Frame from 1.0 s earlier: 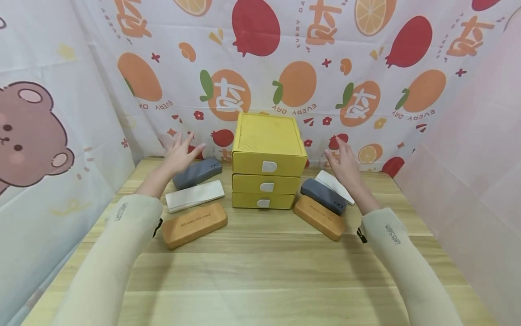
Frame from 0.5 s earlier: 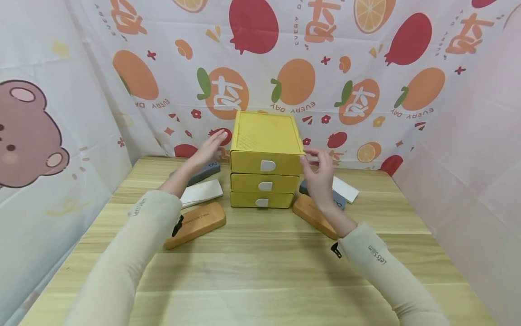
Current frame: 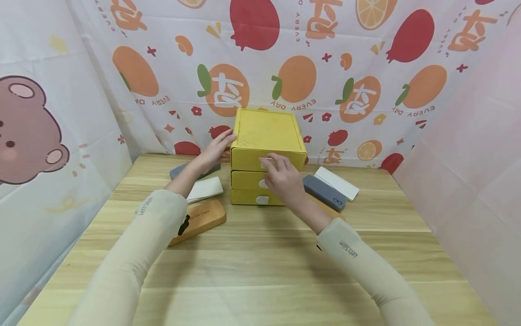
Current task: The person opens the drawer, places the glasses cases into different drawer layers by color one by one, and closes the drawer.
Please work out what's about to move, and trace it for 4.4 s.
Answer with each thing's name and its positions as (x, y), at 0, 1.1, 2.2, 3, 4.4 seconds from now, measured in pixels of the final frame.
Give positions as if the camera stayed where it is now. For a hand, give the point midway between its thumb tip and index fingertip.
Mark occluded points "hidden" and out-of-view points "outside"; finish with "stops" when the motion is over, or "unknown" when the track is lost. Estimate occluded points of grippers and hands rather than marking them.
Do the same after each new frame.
yellow drawer with white handle: (269, 160) (268, 160) (269, 167) (271, 174) (271, 184)
right hand: (250, 166) (250, 164) (249, 175) (251, 184) (250, 197)

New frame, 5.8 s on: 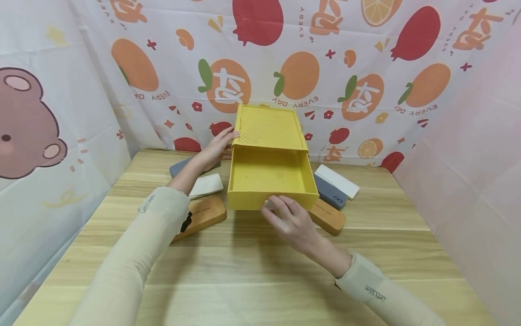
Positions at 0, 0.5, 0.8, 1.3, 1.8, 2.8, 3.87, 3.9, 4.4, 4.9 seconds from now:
tan glasses case: (324, 215) (324, 215) (324, 215) (324, 215) (324, 215) (324, 215) (327, 211) (328, 210) (336, 197) (342, 182)
right hand: (252, 209) (250, 211) (250, 213) (252, 215) (304, 169) (296, 208) (300, 200) (301, 199) (310, 192) (319, 177)

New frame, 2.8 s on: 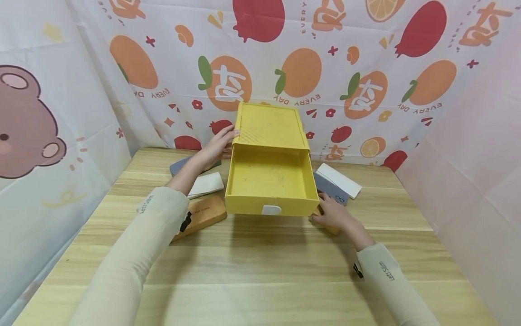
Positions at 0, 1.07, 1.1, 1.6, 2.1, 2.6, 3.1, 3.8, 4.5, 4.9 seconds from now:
tan glasses case: (326, 216) (329, 214) (330, 213) (338, 199) (346, 184) (348, 169) (312, 164) (277, 168) (270, 176) (271, 174)
right hand: (297, 208) (302, 200) (302, 199) (311, 192) (321, 177) (320, 162) (284, 161) (251, 170) (243, 178) (243, 177)

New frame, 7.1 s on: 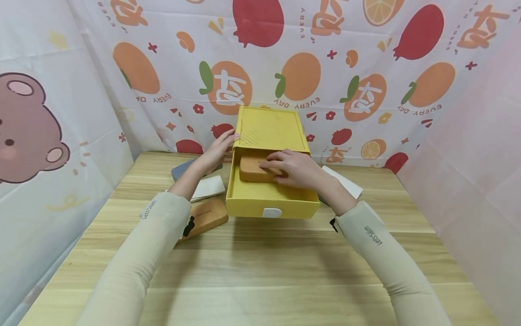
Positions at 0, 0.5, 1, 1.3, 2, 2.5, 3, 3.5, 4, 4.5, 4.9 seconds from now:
tan glasses case: (200, 219) (200, 219) (200, 219) (200, 219) (200, 219) (198, 222) (198, 221) (193, 211) (184, 197) (176, 174) (194, 161)
left hand: (223, 131) (223, 131) (223, 131) (216, 135) (192, 214) (189, 220) (189, 221) (183, 208) (178, 192) (171, 169) (190, 156)
right hand: (253, 174) (267, 146) (285, 137) stops

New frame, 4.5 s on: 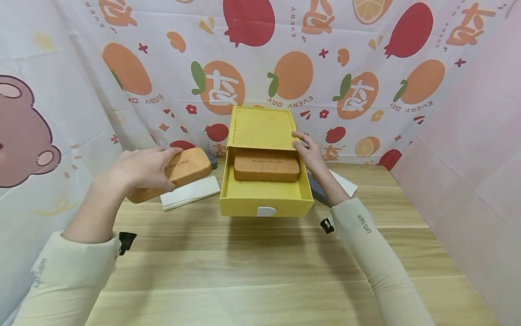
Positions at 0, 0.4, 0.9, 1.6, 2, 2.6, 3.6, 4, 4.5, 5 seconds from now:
tan glasses case: (168, 175) (185, 161) (240, 164) (263, 177) (266, 184) stops
left hand: (164, 170) (182, 157) (234, 163) (258, 176) (261, 185) (259, 189) (261, 171) (272, 205) (265, 224) (260, 221)

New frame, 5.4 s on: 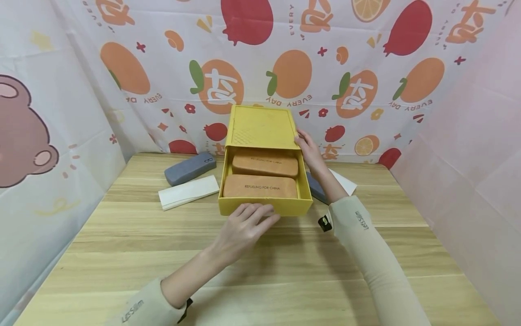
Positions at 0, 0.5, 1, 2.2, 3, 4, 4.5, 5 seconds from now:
yellow drawer with white handle: (265, 200) (265, 200) (266, 201) (266, 199) (265, 187) (264, 170) (264, 163) (264, 160)
left hand: (261, 218) (260, 213) (266, 233) (260, 212) (260, 195) (257, 175) (256, 168) (257, 164)

